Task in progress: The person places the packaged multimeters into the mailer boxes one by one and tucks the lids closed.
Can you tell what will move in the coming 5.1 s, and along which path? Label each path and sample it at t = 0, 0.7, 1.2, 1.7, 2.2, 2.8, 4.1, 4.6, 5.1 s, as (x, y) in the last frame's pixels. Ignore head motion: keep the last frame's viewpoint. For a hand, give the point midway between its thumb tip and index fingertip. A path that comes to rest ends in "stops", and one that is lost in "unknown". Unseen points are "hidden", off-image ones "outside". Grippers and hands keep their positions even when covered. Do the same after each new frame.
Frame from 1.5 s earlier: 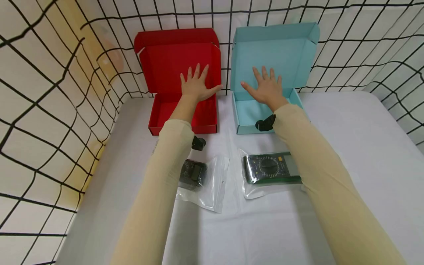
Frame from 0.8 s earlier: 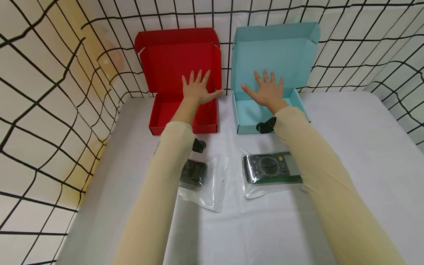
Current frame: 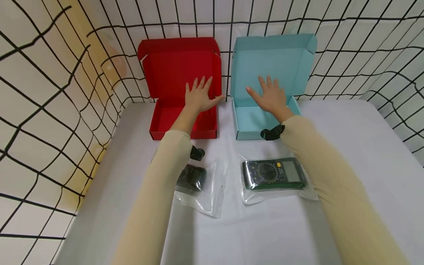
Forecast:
left hand: (220, 86) (223, 88) (225, 87) (225, 100) (229, 112) (236, 116) (261, 140) (270, 165) (272, 174)
right hand: (256, 82) (277, 81) (286, 78) (299, 88) (307, 99) (312, 102) (308, 115) (307, 121) (305, 121)

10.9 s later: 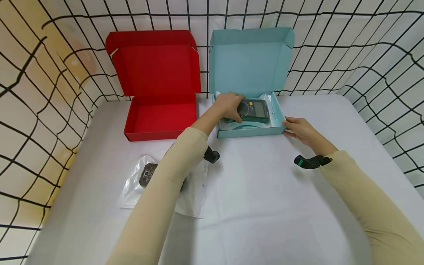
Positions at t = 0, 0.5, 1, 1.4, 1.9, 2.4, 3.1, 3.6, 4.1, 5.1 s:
light blue mailer box: (249, 90) (249, 90) (249, 90) (249, 90) (249, 90) (250, 89) (254, 96) (254, 103) (255, 113) (249, 120)
left hand: (246, 109) (245, 112) (243, 110) (231, 86) (213, 76) (215, 77) (215, 78) (218, 82) (225, 100) (223, 119)
right hand: (285, 119) (285, 120) (285, 119) (286, 119) (288, 91) (293, 71) (295, 82) (299, 87) (289, 97) (286, 120)

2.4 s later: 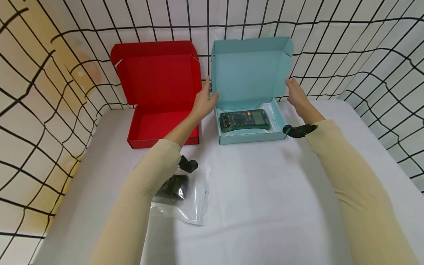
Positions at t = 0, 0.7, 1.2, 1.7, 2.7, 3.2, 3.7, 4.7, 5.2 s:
light blue mailer box: (250, 96) (254, 102) (255, 109) (256, 119) (251, 126) stops
left hand: (216, 85) (216, 85) (218, 89) (225, 106) (224, 125) (223, 137) (225, 141) (224, 140) (221, 118)
right hand: (292, 77) (294, 88) (299, 93) (289, 102) (287, 125) (290, 131) (291, 133) (291, 132) (283, 130)

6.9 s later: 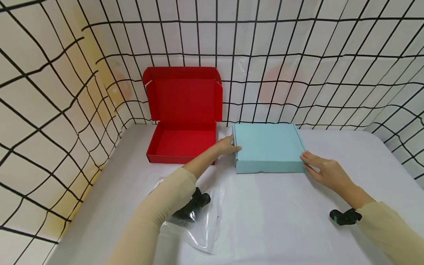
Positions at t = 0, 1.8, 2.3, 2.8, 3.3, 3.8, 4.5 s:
left hand: (241, 141) (241, 140) (245, 144) (243, 151) stops
right hand: (304, 161) (304, 142) (303, 142) unknown

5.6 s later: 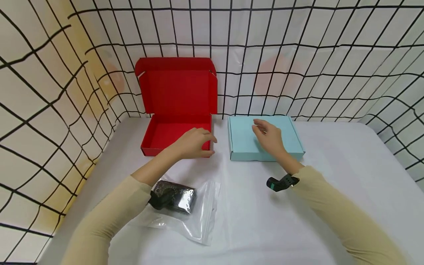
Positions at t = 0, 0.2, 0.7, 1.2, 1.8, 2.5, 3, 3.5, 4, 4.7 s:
black multimeter in a clear bag: (175, 199) (175, 199) (174, 198) (175, 199) (173, 186) (167, 144) (170, 125) (176, 129) (180, 133) (177, 136)
left hand: (216, 149) (202, 156) (185, 190) (180, 199) (178, 186) (169, 145) (171, 126) (182, 129) (186, 132) (178, 133)
right hand: (256, 124) (235, 126) (211, 135) stops

